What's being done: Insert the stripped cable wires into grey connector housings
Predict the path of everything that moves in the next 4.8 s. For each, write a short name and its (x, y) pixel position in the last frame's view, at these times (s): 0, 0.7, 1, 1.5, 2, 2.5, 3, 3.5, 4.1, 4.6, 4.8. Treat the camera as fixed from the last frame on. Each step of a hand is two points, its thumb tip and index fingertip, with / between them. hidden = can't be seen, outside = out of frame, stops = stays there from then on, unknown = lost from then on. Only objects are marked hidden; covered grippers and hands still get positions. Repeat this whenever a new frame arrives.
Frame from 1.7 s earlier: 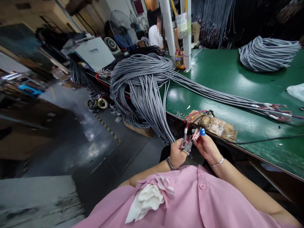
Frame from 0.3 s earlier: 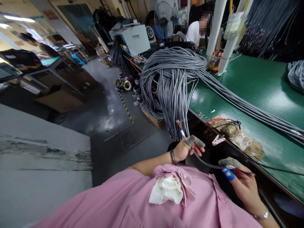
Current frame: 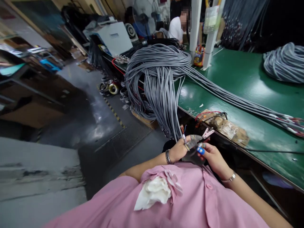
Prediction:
left hand: (197, 142)/(201, 139) (201, 151)/(197, 151) (199, 149)/(195, 154) (196, 141)/(195, 148) (201, 149)/(196, 152) (199, 147)/(195, 152) (196, 144)/(193, 151) (194, 140)/(193, 145) (199, 145)/(194, 150) (203, 144)/(198, 146) (204, 145)/(198, 148)
right hand: (198, 150)/(198, 151) (201, 147)/(201, 147) (198, 143)/(198, 145) (201, 145)/(202, 148) (199, 143)/(199, 145) (199, 142)/(200, 144) (200, 143)/(199, 145) (197, 150)/(200, 151) (216, 136)/(206, 139) (213, 131)/(206, 133) (213, 130)/(206, 133)

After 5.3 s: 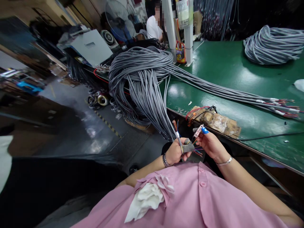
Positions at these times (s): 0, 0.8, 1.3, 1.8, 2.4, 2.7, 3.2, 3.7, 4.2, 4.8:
left hand: (194, 146)/(190, 151) (194, 142)/(191, 148) (195, 148)/(191, 153) (192, 142)/(190, 148) (194, 144)/(190, 151) (192, 144)/(189, 151) (195, 142)/(192, 148) (192, 144)/(190, 150) (191, 138)/(190, 145) (192, 142)/(190, 148)

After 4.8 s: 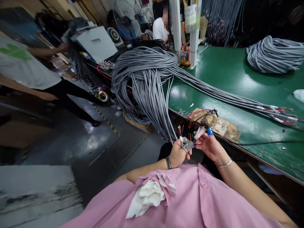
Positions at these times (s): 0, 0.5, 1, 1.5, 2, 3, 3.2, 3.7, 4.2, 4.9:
left hand: (192, 143)/(190, 149) (195, 153)/(191, 155) (193, 147)/(190, 153) (194, 148)/(191, 154) (192, 145)/(190, 151) stops
right hand: (208, 130)/(198, 135) (196, 146)/(196, 146) (200, 143)/(197, 145) (193, 144)/(194, 145) (193, 143)/(194, 144) (206, 130)/(198, 136) (203, 132)/(201, 137) (207, 128)/(199, 131) (204, 131)/(198, 134) (209, 129)/(198, 133)

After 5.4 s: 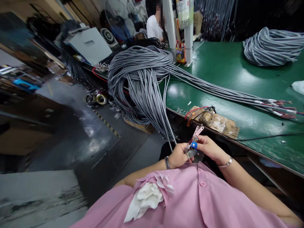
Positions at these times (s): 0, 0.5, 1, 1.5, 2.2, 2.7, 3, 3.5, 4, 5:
grey cable with stripped coloured wires: (187, 149) (183, 145) (183, 146) (182, 148) (182, 146) (180, 144) (181, 144) (180, 142) (184, 142) (183, 141)
left hand: (197, 154)/(193, 154) (191, 144)/(190, 150) (191, 144)/(190, 151) (192, 149)/(190, 158) (190, 146)/(188, 152) (188, 143)/(188, 148) (188, 143)/(188, 149) (189, 141)/(188, 146) (194, 141)/(191, 148) (193, 139)/(191, 144)
right hand: (191, 146)/(191, 146) (195, 144)/(197, 146) (195, 141)/(195, 143) (191, 145)/(192, 146) (191, 144)/(192, 145) (193, 141)/(194, 143) (192, 141)/(193, 141) (208, 128)/(197, 134) (203, 127)/(197, 130) (203, 125)/(197, 128)

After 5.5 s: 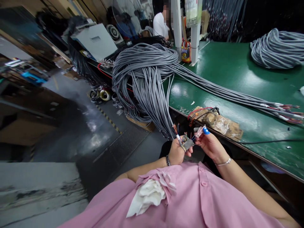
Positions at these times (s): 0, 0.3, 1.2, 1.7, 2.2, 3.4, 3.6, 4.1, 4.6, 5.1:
left hand: (192, 141)/(190, 147) (193, 139)/(192, 145) (190, 141)/(189, 147) (194, 139)/(192, 143) (191, 142)/(189, 148) (197, 150)/(195, 156) (193, 145)/(194, 152) (195, 149)/(194, 155) (195, 148)/(192, 153) (193, 145)/(193, 151)
right hand: (205, 129)/(199, 132) (205, 128)/(200, 132) (206, 130)/(199, 134) (205, 127)/(200, 129) (207, 132)/(198, 136) (194, 142)/(195, 144) (195, 142)/(196, 144) (194, 140)/(193, 142) (193, 143)/(193, 144) (194, 143)/(196, 145)

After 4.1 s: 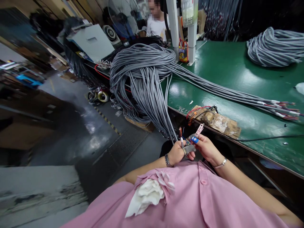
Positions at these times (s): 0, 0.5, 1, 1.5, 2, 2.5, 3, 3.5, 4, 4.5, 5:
grey cable with stripped coloured wires: (185, 146) (185, 145) (184, 144) (183, 141) (186, 141) (183, 144) (185, 140) (187, 141) (186, 144) (184, 143) (186, 139)
left hand: (194, 147)/(193, 153) (194, 146)/(192, 151) (193, 143)/(192, 149) (193, 140)/(193, 146) (196, 141)/(195, 147) (194, 145)/(192, 150) (194, 139)/(194, 143) (194, 140)/(193, 145) (194, 145)/(193, 147) (193, 142)/(190, 145) (193, 139)/(192, 144)
right hand: (193, 139)/(192, 140) (192, 142)/(192, 143) (194, 141)/(195, 144) (202, 130)/(198, 135) (205, 126)/(199, 131) (208, 126)/(197, 131) (206, 126)/(197, 130) (209, 125)/(198, 129) (196, 142)/(195, 143) (196, 139)/(196, 141) (204, 127)/(198, 128)

